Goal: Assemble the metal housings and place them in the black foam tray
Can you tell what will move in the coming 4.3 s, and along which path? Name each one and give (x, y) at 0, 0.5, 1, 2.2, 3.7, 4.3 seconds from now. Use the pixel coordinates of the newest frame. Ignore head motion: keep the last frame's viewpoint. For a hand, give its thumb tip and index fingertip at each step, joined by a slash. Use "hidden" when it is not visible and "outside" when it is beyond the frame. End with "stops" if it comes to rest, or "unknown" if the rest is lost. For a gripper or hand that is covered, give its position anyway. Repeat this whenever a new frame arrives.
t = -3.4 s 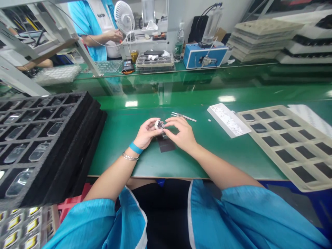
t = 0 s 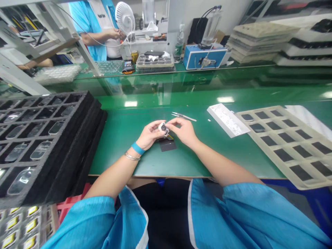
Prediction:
small metal watch housing with yellow battery: (163, 128) (158, 123) (159, 125) (162, 133) (156, 132) (159, 135)
left hand: (166, 133)/(164, 122) (160, 126)/(158, 117) (160, 125)/(160, 118) (165, 129)/(165, 127) (159, 127)/(159, 126) (163, 130)/(163, 128)
right hand: (165, 124)/(166, 126) (161, 136)/(160, 125) (170, 129)/(165, 124) (162, 126)/(161, 122) (165, 128)/(168, 129) (162, 134)/(165, 132)

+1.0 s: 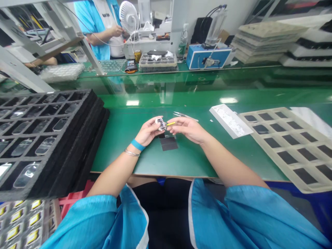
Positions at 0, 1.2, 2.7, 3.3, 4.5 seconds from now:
small metal watch housing with yellow battery: (161, 124) (164, 133) (158, 131) (161, 134) (162, 134)
left hand: (162, 124)/(162, 117) (167, 129)/(167, 126) (161, 127)/(160, 126) (165, 129)/(165, 127) (166, 130)/(166, 127)
right hand: (172, 128)/(167, 124) (164, 125)/(164, 122) (167, 127)/(170, 129) (164, 133)/(167, 131) (164, 126)/(165, 125)

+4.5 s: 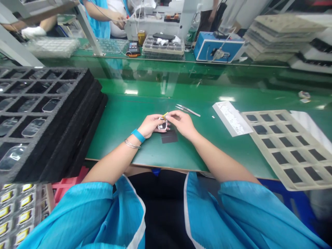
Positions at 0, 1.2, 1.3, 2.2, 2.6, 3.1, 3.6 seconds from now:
small metal watch housing with yellow battery: (163, 125) (162, 121) (162, 121) (166, 120) (166, 121) (165, 120) (160, 118)
left hand: (168, 121)/(168, 119) (161, 117)/(165, 113) (163, 118)/(165, 113) (169, 122)/(171, 117) (170, 122)/(171, 120) (170, 121)/(171, 120) (164, 125)/(166, 111)
right hand: (166, 117)/(167, 116) (164, 121)/(160, 121) (164, 121)/(160, 122) (163, 127)/(163, 114) (161, 127)/(161, 115) (162, 126)/(160, 114) (177, 110)/(178, 106)

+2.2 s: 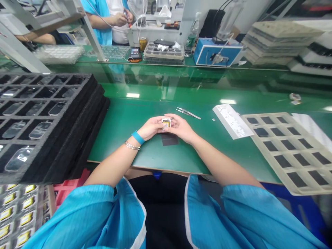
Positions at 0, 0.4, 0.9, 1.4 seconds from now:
left hand: (169, 124)/(172, 119) (170, 125)/(172, 123) (170, 124)/(171, 122) (164, 127)/(167, 114)
right hand: (164, 129)/(163, 116) (162, 130)/(161, 118) (162, 129)/(161, 117) (177, 113)/(178, 109)

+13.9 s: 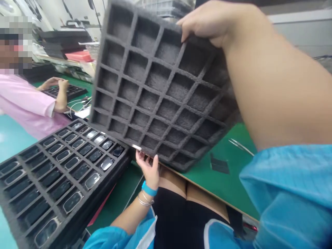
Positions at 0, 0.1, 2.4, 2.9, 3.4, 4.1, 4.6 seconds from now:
small metal watch housing with yellow battery: (137, 148) (126, 148) (227, 152) (226, 153) (233, 152) (231, 142) (240, 150)
empty black foam tray: (161, 90) (152, 89) hidden hidden hidden (180, 128) (180, 128)

